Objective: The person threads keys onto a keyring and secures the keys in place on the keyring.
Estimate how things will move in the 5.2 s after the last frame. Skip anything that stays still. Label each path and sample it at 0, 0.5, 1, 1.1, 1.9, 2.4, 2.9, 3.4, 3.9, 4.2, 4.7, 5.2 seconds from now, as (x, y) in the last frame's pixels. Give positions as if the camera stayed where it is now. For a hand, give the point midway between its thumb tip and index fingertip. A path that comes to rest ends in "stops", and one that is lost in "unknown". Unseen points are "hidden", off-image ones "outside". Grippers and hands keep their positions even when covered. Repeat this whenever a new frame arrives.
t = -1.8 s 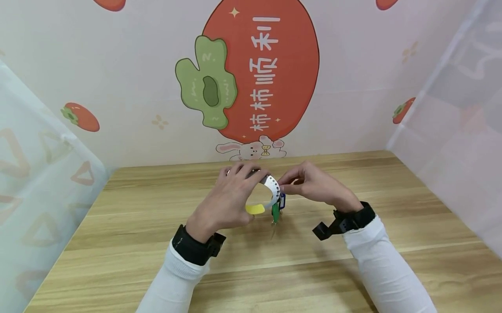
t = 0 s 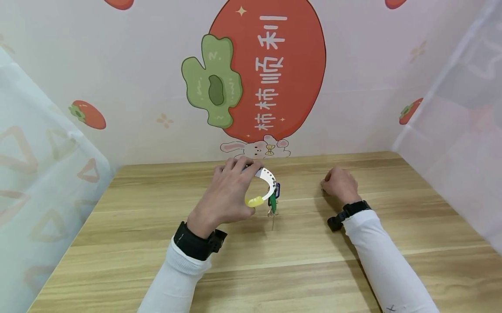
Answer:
key with red tag: (324, 184) (323, 179) (316, 179) (317, 178) (306, 178) (301, 180) (297, 181) (293, 180) (292, 182) (291, 183) stops
right hand: (323, 184) (324, 177) (321, 166) (320, 164) (307, 163) (301, 164) (296, 165) (293, 166) (291, 167) stops

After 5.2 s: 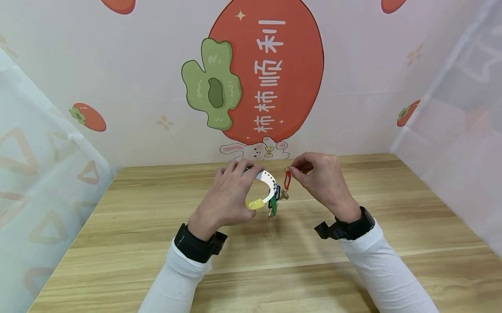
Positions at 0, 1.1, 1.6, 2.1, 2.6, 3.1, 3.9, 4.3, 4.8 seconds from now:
right hand: (288, 170) (279, 180) (277, 182) (280, 177) (281, 173) (282, 172) (282, 172) (277, 177) (278, 181)

